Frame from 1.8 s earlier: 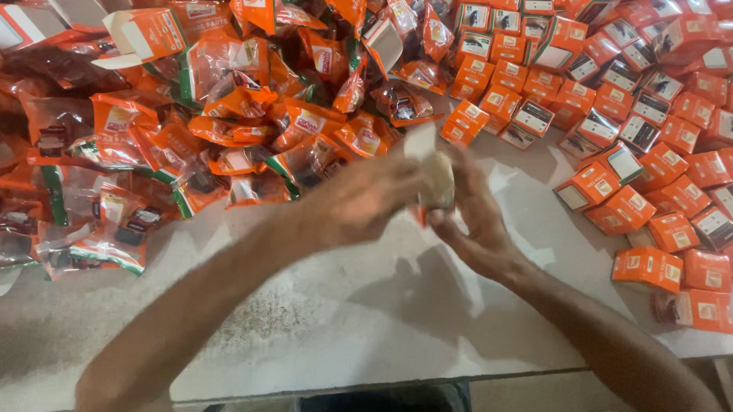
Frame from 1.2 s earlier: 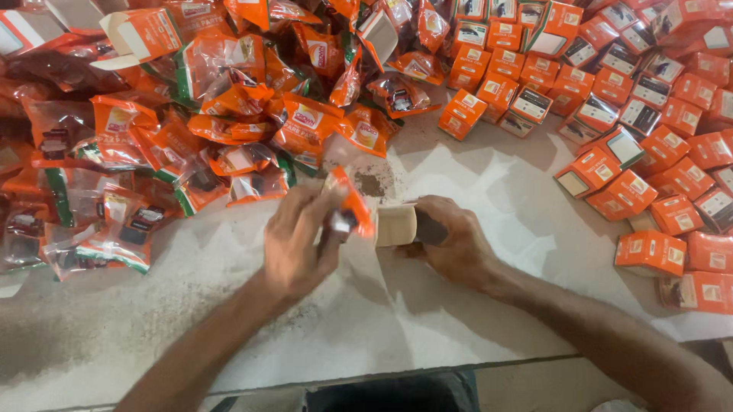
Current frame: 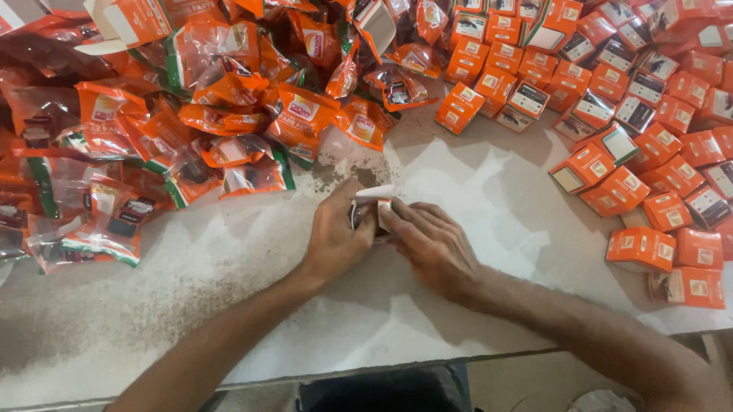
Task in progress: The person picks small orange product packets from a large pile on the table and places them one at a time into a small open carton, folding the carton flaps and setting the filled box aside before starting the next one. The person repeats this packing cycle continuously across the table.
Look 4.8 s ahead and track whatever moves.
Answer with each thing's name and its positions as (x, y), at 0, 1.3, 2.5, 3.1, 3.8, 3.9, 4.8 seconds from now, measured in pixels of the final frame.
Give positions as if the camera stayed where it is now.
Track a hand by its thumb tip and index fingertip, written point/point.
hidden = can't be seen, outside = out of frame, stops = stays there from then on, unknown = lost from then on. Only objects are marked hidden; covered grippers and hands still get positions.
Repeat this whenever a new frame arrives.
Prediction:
small orange carton: (373, 214) (387, 231) hidden hidden hidden hidden hidden
small orange carton: hidden hidden (392, 200) (411, 224) (380, 213) (379, 211) (389, 209)
orange and clear plastic packet: (362, 121) (362, 121) (360, 102) (387, 218) (373, 214) (373, 213) hidden
left hand: (373, 211)/(373, 209) (367, 255)/(368, 244) (377, 134)/(375, 92) (377, 250)/(382, 243) (376, 205)/(366, 182) (374, 204)/(374, 193) (378, 214)/(384, 197)
right hand: (394, 247)/(387, 211) (395, 251)/(400, 213) (400, 228)/(402, 174) (392, 249)/(386, 204) (389, 248)/(388, 195) (391, 245)/(395, 193) (396, 234)/(397, 201)

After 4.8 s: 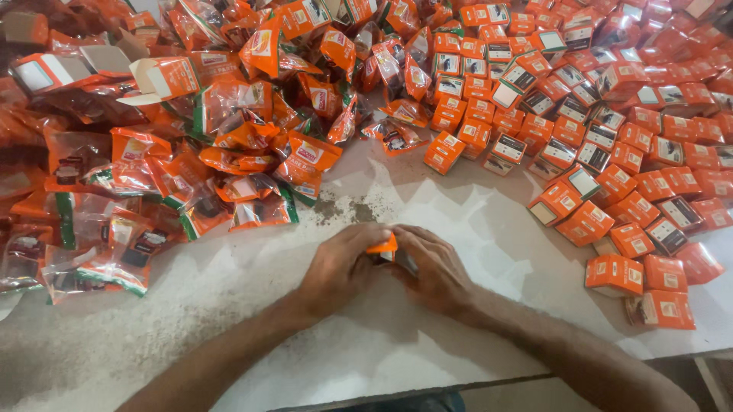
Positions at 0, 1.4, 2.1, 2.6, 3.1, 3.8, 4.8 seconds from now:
small orange carton: (383, 246) (476, 95) stops
small orange carton: (166, 79) (249, 87) (372, 253) (377, 256) (385, 256) (363, 244) (374, 253)
orange and clear plastic packet: (263, 212) (263, 212) (265, 209) (322, 269) (372, 263) (361, 246) hidden
left hand: (373, 250)/(378, 234) (252, 127)/(245, 125) (265, 244)/(270, 202) (321, 281)/(324, 255) (370, 282)/(369, 258) (363, 248)/(364, 233) (371, 270)/(371, 255)
right hand: (390, 270)/(390, 238) (392, 249)/(410, 187) (382, 273)/(381, 231) (377, 281)/(377, 243) (386, 280)/(375, 240) (378, 277)/(371, 239) (388, 276)/(394, 245)

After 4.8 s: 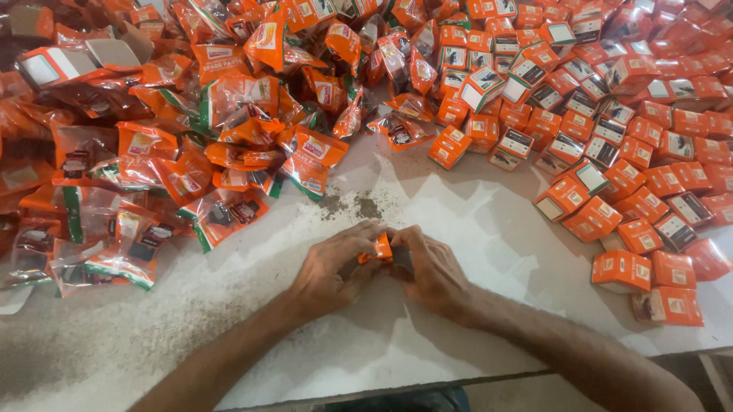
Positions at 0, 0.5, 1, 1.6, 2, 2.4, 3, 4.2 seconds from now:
small orange carton: (378, 248) (381, 234) (508, 106) stops
small orange carton: (307, 13) (307, 13) (322, 2) (319, 7) (344, 42) (403, 226) (397, 237) (379, 221)
orange and clear plastic packet: (312, 159) (312, 159) (312, 159) (312, 159) (312, 159) (312, 159) (355, 241) (378, 224)
left hand: (375, 266)/(375, 250) (352, 249)/(355, 235) (322, 28)/outside (330, 26)/(319, 0) (326, 35)/(317, 33) (353, 189)/(344, 176) (353, 258)/(348, 246) (378, 225)/(374, 212)
right hand: (392, 271)/(398, 241) (392, 240)/(396, 203) (394, 236)/(401, 190) (390, 234)/(395, 191) (389, 232)/(410, 178) (385, 254)/(388, 211) (388, 262)/(385, 227) (389, 248)/(398, 204)

